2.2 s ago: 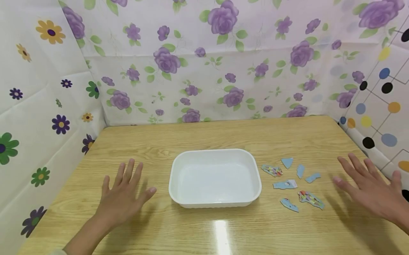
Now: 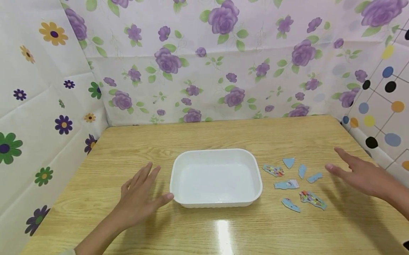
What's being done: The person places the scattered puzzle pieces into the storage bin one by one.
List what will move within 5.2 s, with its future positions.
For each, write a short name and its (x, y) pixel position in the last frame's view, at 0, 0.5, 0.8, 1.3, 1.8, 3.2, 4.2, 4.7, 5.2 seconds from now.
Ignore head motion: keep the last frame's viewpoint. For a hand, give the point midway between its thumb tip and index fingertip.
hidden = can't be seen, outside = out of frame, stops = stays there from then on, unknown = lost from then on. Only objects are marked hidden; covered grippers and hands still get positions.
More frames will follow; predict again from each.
left hand: (165, 177) (169, 178) (173, 180) (176, 181) stops
right hand: (327, 154) (325, 159) (324, 162) (320, 164) (318, 168) (310, 175) stops

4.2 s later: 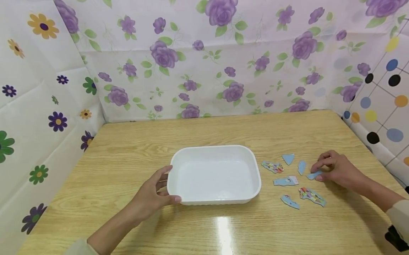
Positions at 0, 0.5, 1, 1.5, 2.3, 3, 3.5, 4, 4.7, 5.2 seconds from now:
small light blue puzzle piece with dark back: (314, 175) (313, 176) (312, 177) (312, 171) (312, 153) (306, 147) (298, 137) (285, 133) (258, 132) (233, 133)
right hand: (308, 174) (309, 175) (309, 174) (310, 169) (310, 151) (304, 145) (296, 136) (282, 132) (257, 130) (233, 130)

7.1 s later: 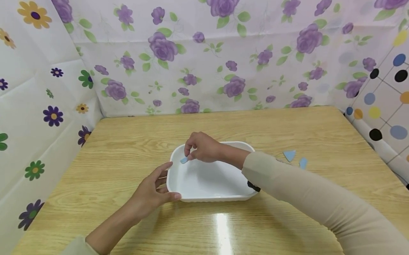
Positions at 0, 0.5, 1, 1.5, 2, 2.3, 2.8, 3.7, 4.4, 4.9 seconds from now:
right hand: (185, 158) (182, 155) (185, 150) (194, 142) (209, 138) (216, 137) (232, 135) (271, 132) (291, 143) (298, 149)

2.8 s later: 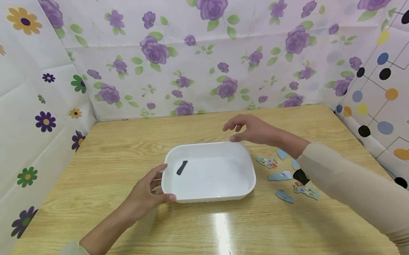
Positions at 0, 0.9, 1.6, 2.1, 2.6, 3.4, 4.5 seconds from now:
right hand: (224, 135) (263, 131) (283, 141) (289, 148) (292, 153) (289, 161) (287, 162)

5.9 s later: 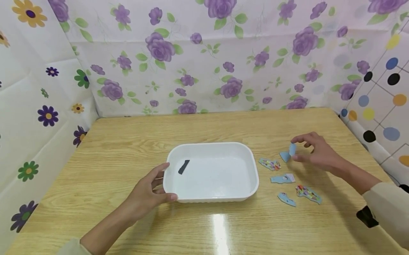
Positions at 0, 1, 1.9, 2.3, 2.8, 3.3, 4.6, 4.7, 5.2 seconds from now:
narrow light blue puzzle piece: (293, 149) (276, 137) (249, 138) (233, 140) (217, 144) (205, 151) (196, 162) (199, 168) (199, 168)
right hand: (287, 148) (271, 136) (245, 137) (231, 139) (214, 144) (202, 152) (193, 160) stops

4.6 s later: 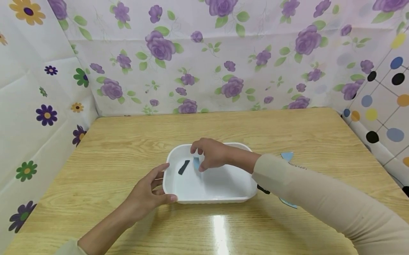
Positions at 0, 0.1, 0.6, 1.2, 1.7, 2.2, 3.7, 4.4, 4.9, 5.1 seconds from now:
right hand: (193, 161) (193, 161) (195, 161) (205, 151) (214, 149) (233, 146) (286, 152) (284, 157) stops

